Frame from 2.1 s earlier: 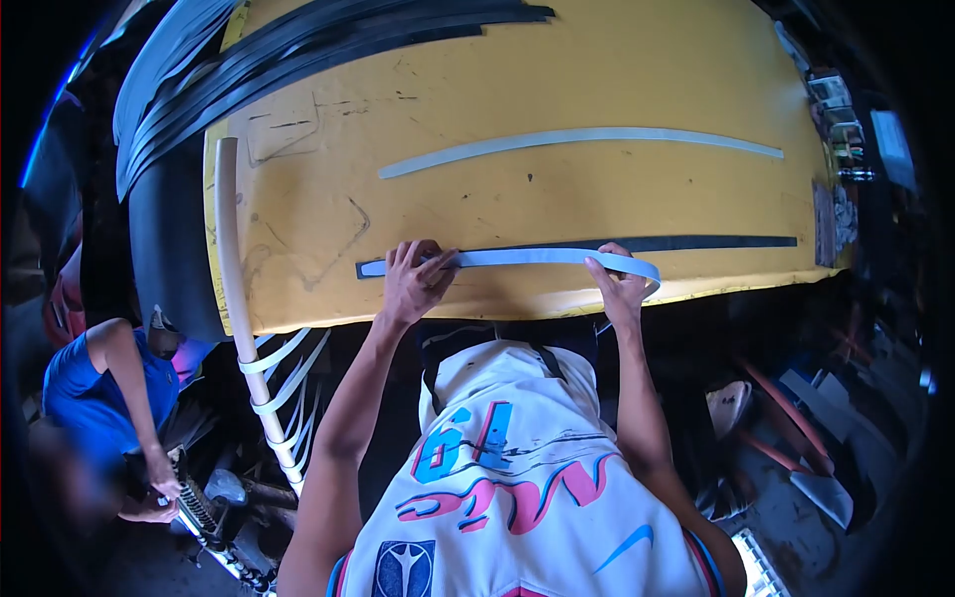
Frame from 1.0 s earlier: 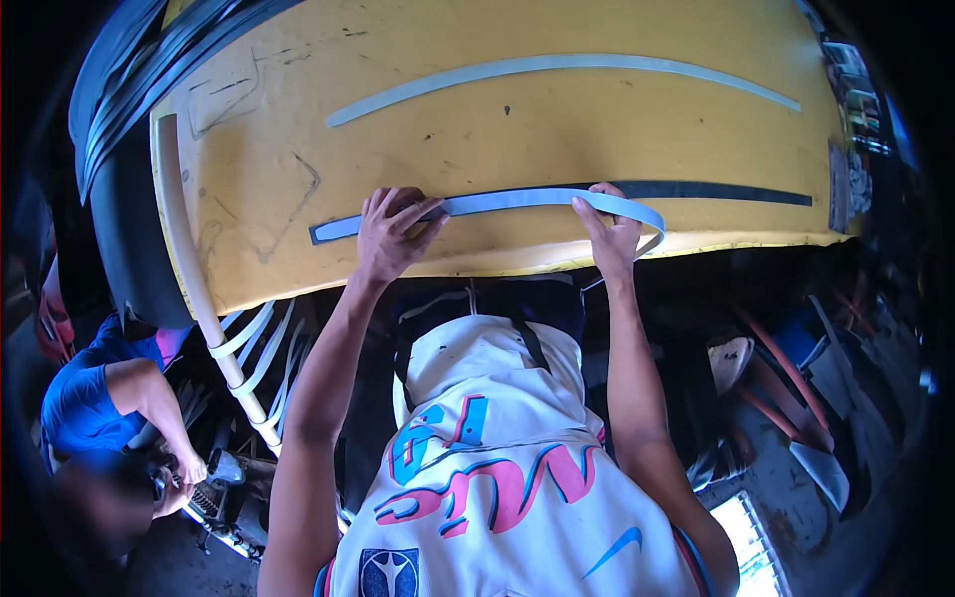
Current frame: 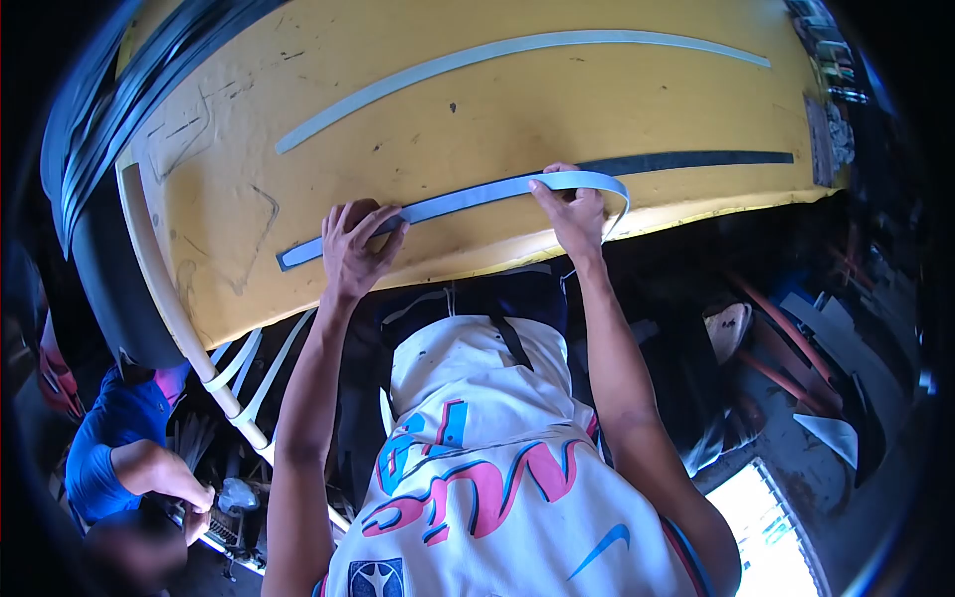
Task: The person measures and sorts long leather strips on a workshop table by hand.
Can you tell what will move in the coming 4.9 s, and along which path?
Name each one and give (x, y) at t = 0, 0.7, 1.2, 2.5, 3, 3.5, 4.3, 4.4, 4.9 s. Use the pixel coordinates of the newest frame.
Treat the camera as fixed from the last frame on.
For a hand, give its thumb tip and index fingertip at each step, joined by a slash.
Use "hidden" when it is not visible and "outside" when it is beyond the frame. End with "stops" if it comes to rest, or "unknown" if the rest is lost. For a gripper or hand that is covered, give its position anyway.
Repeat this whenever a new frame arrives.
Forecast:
light gray leather strip: (504, 188) (507, 186) (508, 188) (512, 188) (484, 193) (552, 177) (572, 173) stops
left hand: (401, 228)/(397, 208) (400, 227)/(397, 208) (401, 229)/(396, 209) (519, 242)/(486, 183) (551, 225)/(526, 166) (537, 214)/(520, 164) (550, 190)/(548, 170) stops
right hand: (533, 184)/(549, 173) (534, 184)/(548, 174) (533, 185)/(547, 175) (536, 183)/(548, 172) (639, 192)/(618, 175) (704, 180)/(699, 165) (688, 170)/(687, 161) (683, 168)/(681, 161) (673, 163)/(672, 158)

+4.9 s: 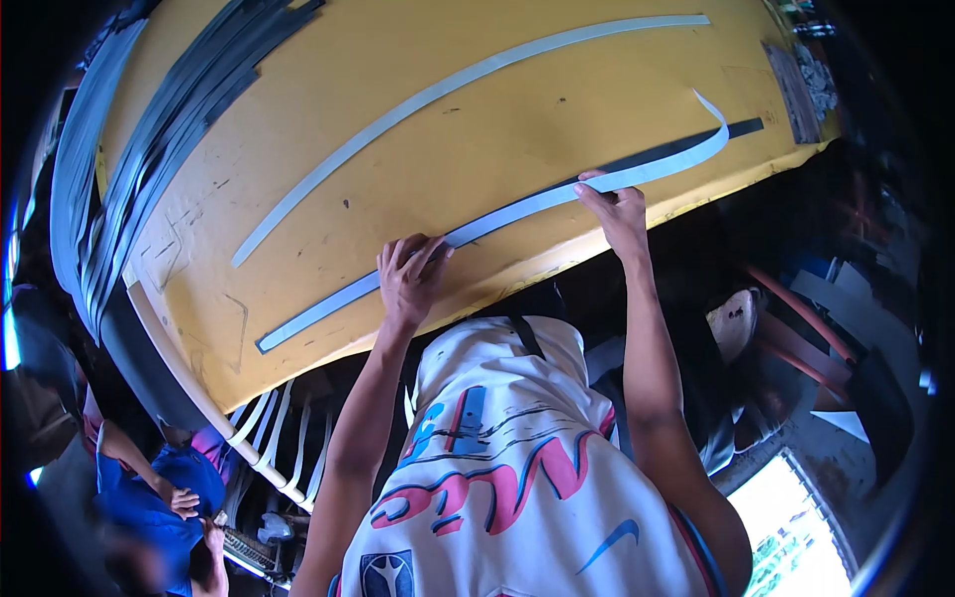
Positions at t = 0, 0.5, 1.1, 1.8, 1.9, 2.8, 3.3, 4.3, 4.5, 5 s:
light gray leather strip: (463, 234) (464, 234) (467, 233) (469, 232) (469, 231) (456, 239) (453, 239) (442, 244) (424, 253) (466, 232)

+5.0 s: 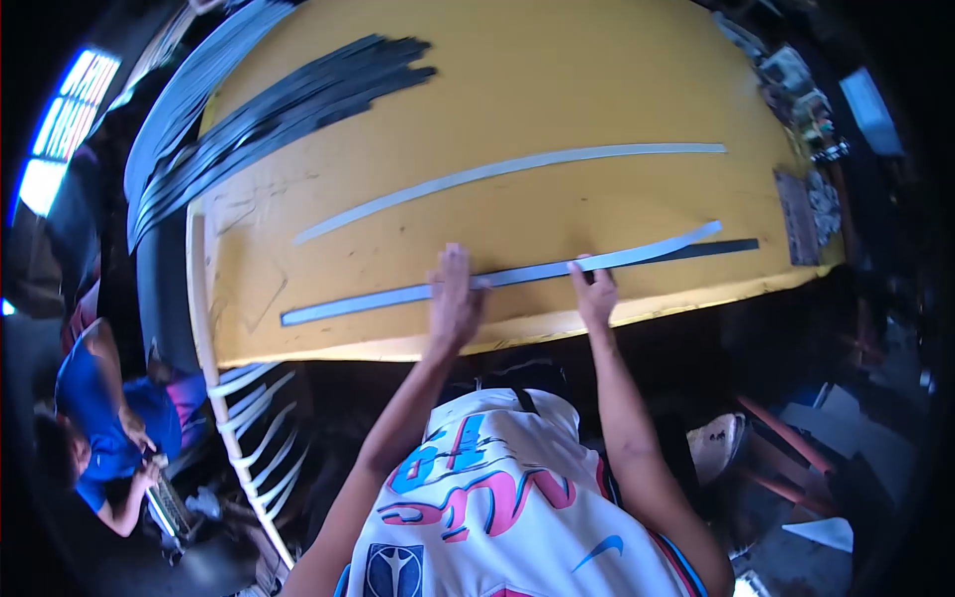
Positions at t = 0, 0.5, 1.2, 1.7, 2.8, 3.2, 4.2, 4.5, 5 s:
light gray leather strip: (485, 281) (574, 267) (584, 260) (589, 261) (595, 260) (596, 260) (598, 260) (600, 259) (607, 260)
left hand: (487, 284)/(459, 251) (569, 279)/(571, 259) (574, 273)/(576, 253) (580, 274)/(585, 256) (578, 274)/(584, 259) (577, 273)/(584, 259) (580, 274)/(585, 259) (580, 272)/(583, 258) (659, 259)/(661, 243)
right hand: (572, 265)/(582, 259) (594, 259)/(589, 257) (690, 245)/(691, 242) (684, 248)/(685, 248) (678, 248)/(678, 249) stops

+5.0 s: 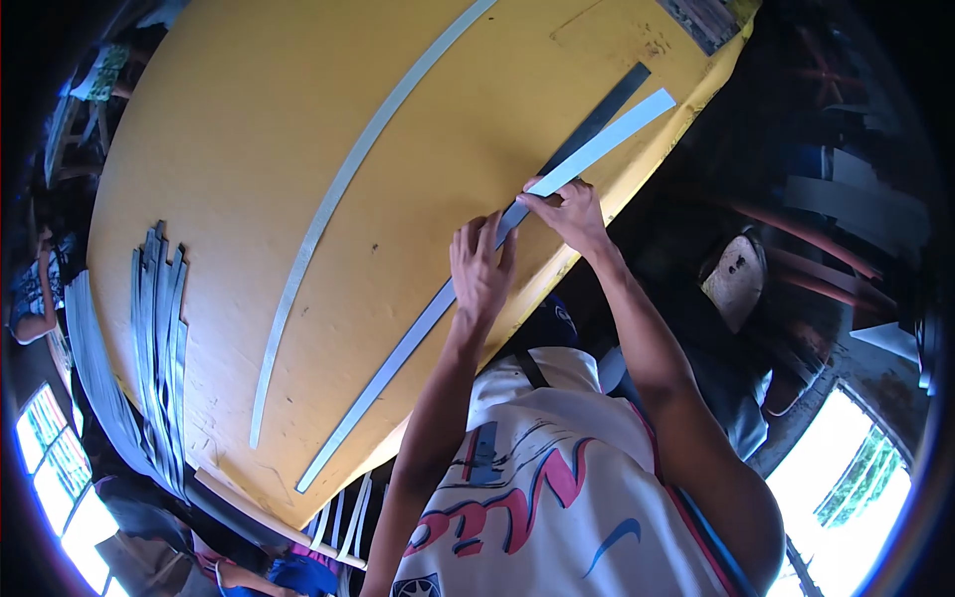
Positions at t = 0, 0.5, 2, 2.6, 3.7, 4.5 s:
light gray leather strip: (445, 298) (452, 289) (466, 272) (487, 249) (497, 238) (508, 222)
left hand: (510, 231)/(497, 212) (519, 220)/(514, 207) (521, 226)/(533, 199) (541, 216)/(552, 180) (545, 195)/(557, 167) (572, 173)/(588, 146)
right hand: (521, 198)/(530, 189) (556, 156)/(561, 150) (556, 157)/(567, 154) (599, 119)/(607, 116) (592, 120)/(604, 119) (614, 105)/(626, 98)

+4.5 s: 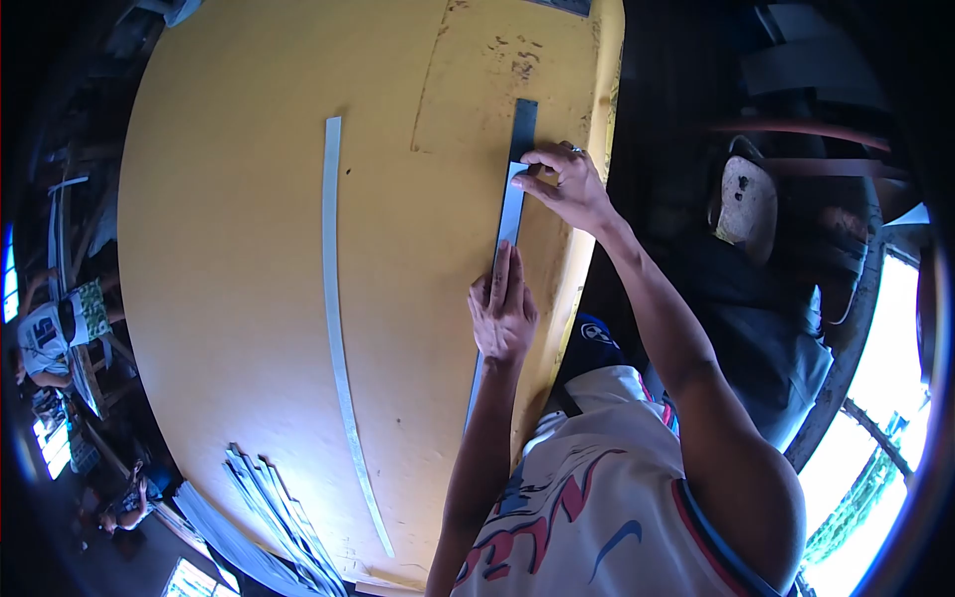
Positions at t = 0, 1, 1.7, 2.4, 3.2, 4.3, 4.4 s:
light gray leather strip: (476, 385) (513, 204) (516, 191) (516, 186) (516, 185) (475, 343) (475, 343)
left hand: (516, 284)/(514, 250) (522, 252)/(517, 219) (520, 254)/(515, 220) (520, 253)/(515, 218) (520, 253)/(517, 218) (545, 219)/(514, 172) (545, 219)/(514, 171)
right hand: (516, 185)/(525, 161) (519, 181)/(526, 166) (522, 170)/(524, 159) (537, 164)/(531, 145) (532, 163)/(533, 147) (541, 146)/(534, 134) (537, 145)/(534, 132)

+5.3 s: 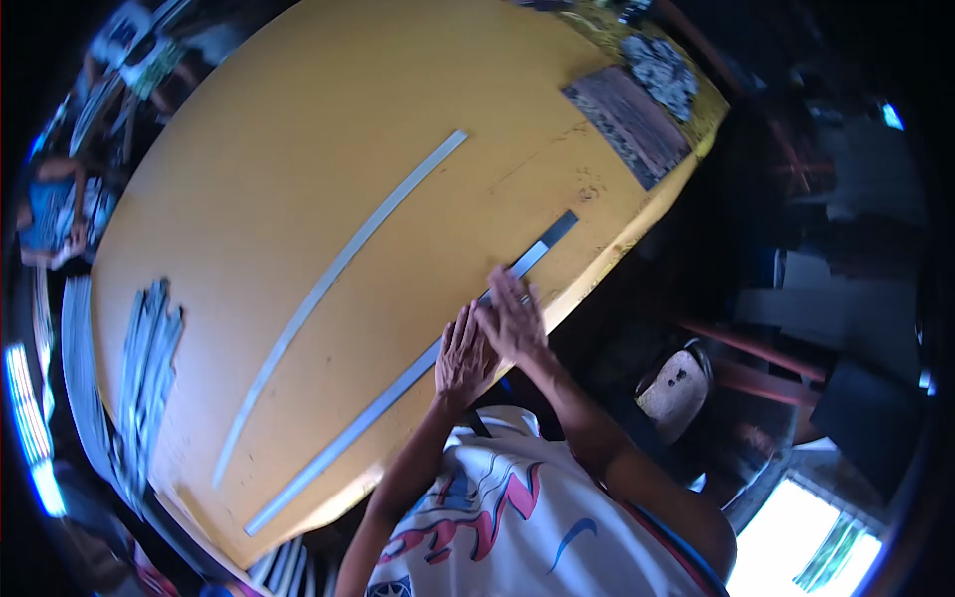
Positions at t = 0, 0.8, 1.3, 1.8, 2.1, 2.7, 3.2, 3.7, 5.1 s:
left hand: (497, 350)/(480, 308) (267, 517)/(255, 523) (265, 504)/(250, 511) (354, 427)/(326, 447) (298, 463)/(290, 490) unknown
right hand: (485, 306)/(503, 271) (528, 249)/(547, 220) (432, 327)/(431, 302) (429, 408)/(401, 381) (509, 307)/(500, 264) (514, 270)/(524, 232) (415, 355)/(394, 324) (398, 346)/(375, 316) (475, 239)/(481, 205)

